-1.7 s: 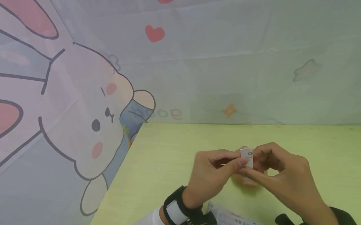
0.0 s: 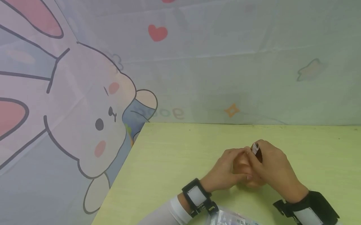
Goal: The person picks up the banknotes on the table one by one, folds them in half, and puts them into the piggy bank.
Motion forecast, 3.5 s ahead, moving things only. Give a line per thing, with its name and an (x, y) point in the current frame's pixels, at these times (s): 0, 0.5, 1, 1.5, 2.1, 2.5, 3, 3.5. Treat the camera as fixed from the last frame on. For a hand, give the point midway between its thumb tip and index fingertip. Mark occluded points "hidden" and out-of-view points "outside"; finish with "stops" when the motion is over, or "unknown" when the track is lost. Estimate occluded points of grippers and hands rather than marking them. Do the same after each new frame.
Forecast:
left hand: (248, 158) (248, 157) (249, 157) (249, 158) (249, 157) (248, 156) (240, 176) unknown
right hand: (251, 150) (253, 148) (250, 149) (251, 149) (252, 151) (254, 155) (246, 177) unknown

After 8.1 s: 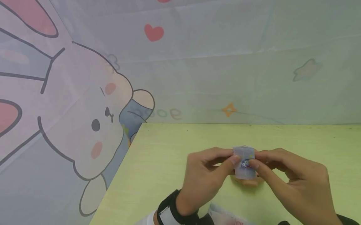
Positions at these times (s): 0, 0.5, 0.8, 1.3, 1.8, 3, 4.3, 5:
blue 10 play banknote: (244, 163) (249, 165) (246, 165) (240, 159) (238, 155) (241, 158) (250, 157) (261, 143)
left hand: (239, 154) (241, 155) (241, 156) (239, 154) (238, 154) (240, 152) (247, 160) (245, 152)
right hand: (253, 158) (256, 159) (254, 161) (251, 160) (246, 162) (247, 162) (253, 154) (256, 140)

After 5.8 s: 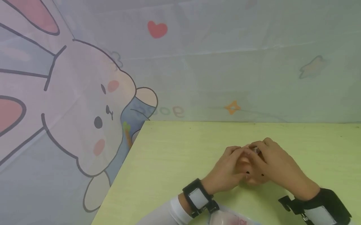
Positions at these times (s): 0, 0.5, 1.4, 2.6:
pink play banknote: (234, 219) (234, 219) (234, 219) (240, 194)
left hand: (247, 157) (247, 157) (238, 165) (227, 180)
right hand: (246, 150) (252, 150) (244, 171) (255, 180)

